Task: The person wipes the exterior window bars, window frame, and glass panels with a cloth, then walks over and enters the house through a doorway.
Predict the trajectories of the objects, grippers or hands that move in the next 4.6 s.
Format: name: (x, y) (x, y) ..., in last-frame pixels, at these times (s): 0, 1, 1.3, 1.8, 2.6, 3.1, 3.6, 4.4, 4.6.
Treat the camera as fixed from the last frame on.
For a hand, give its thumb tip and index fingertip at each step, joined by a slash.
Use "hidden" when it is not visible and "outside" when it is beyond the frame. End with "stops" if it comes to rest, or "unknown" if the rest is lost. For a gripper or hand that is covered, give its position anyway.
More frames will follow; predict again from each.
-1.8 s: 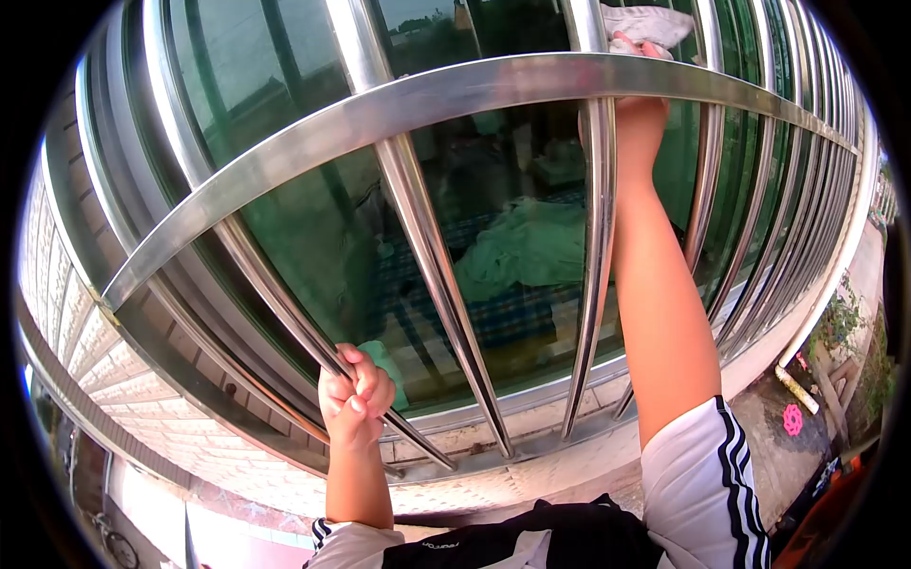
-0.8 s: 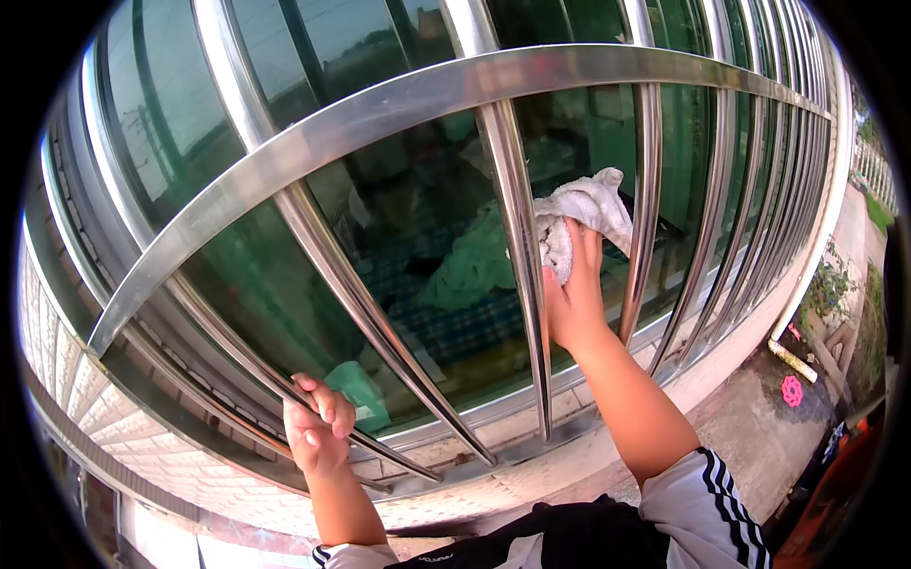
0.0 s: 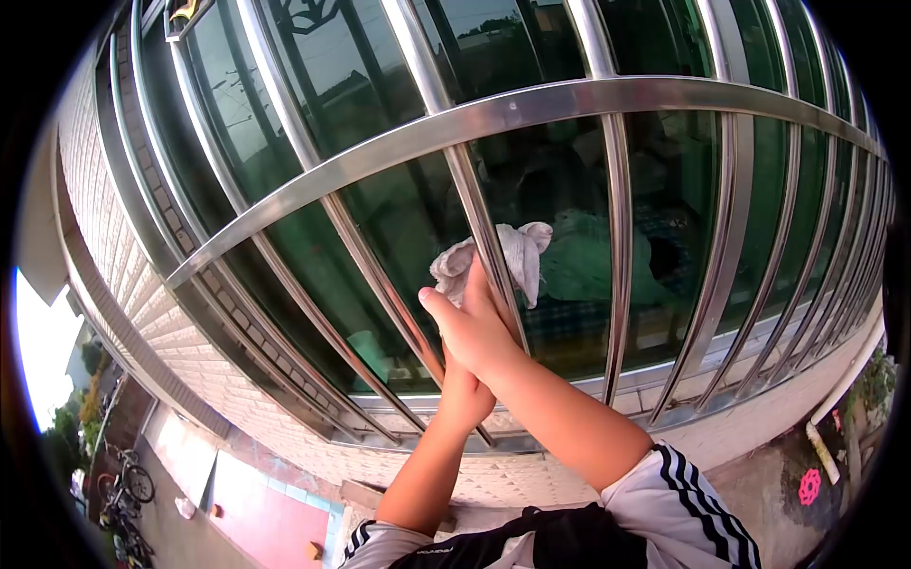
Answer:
white cleaning cloth: (494, 263) (525, 189) (542, 204) (579, 149) (612, 73) (579, 106) (609, 160) (567, 334) (545, 390)
left hand: (498, 347)/(493, 318) (560, 240)/(562, 197) (548, 261)/(567, 209) (573, 188)/(578, 120) (595, 168)/(565, 68) (502, 195)/(462, 145) (585, 222)/(587, 168) (539, 349)/(542, 335) (525, 405)/(526, 391)
right hand: (426, 294)/(481, 243) (712, 426)/(688, 414) (757, 289)/(743, 279) (683, 138)/(694, 112) (616, 111)/(607, 81) (595, 145)/(581, 122) (607, 213)/(594, 168) (682, 263)/(688, 258) (689, 262)/(680, 260)

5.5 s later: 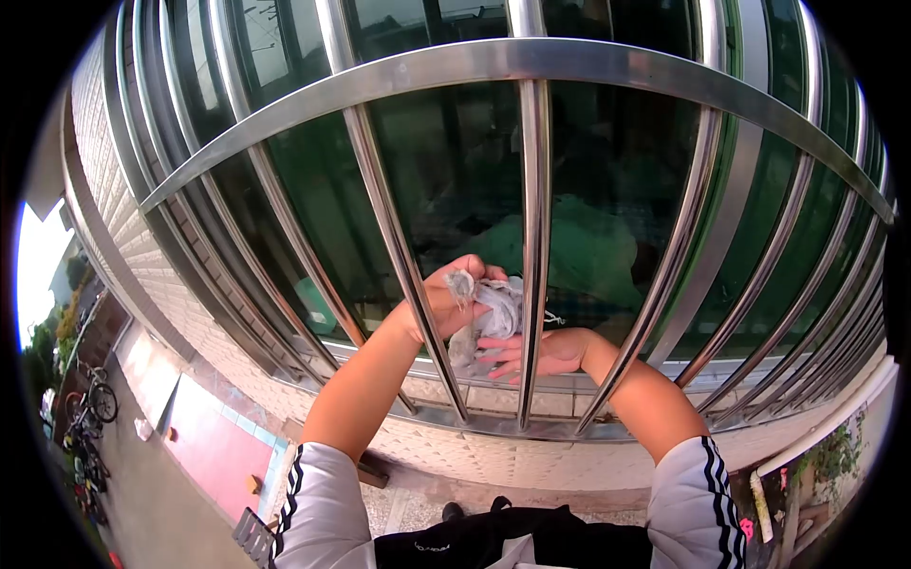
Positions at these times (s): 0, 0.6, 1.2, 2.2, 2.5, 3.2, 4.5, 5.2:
white cleaning cloth: (487, 313) (616, 158) (574, 379) (643, 360) (627, 386) (709, 253) (477, 474) hidden
left hand: (471, 293)/(479, 270) (434, 323)/(451, 319) (433, 328)/(444, 324) (429, 317)/(435, 319) (434, 312)/(436, 321) (440, 323)/(441, 318) (473, 468)/(494, 473) (467, 493)/(471, 494)
right hand: (529, 350)/(483, 352) (667, 142)/(590, 126) (580, 356)/(566, 352) (666, 351)/(654, 332) (648, 381)/(636, 370) (701, 253)/(715, 238) (480, 498)/(477, 477) unknown

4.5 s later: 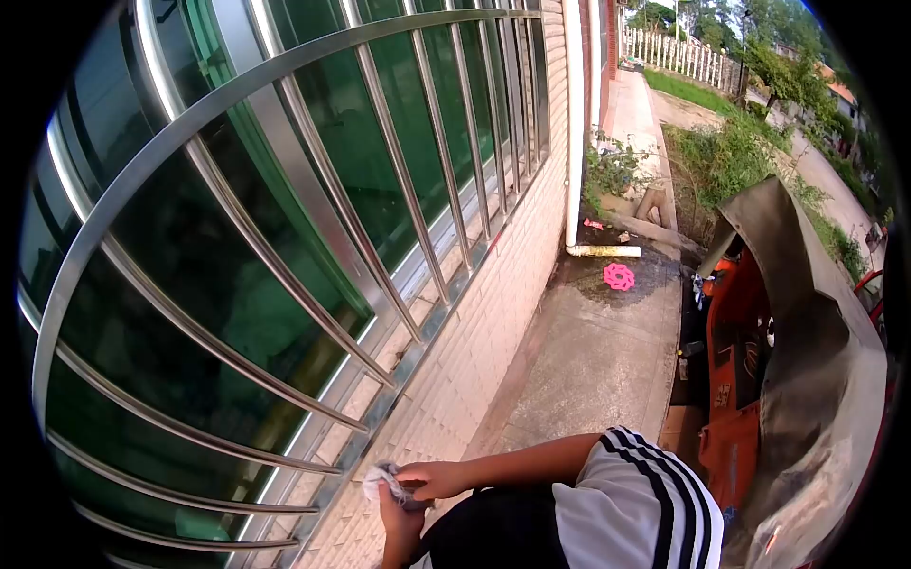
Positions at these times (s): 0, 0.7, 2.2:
left hand: (382, 486)/(398, 472) (420, 501)/(425, 499) unknown
right hand: (414, 492)/(393, 486) (623, 184)/(642, 189) unknown

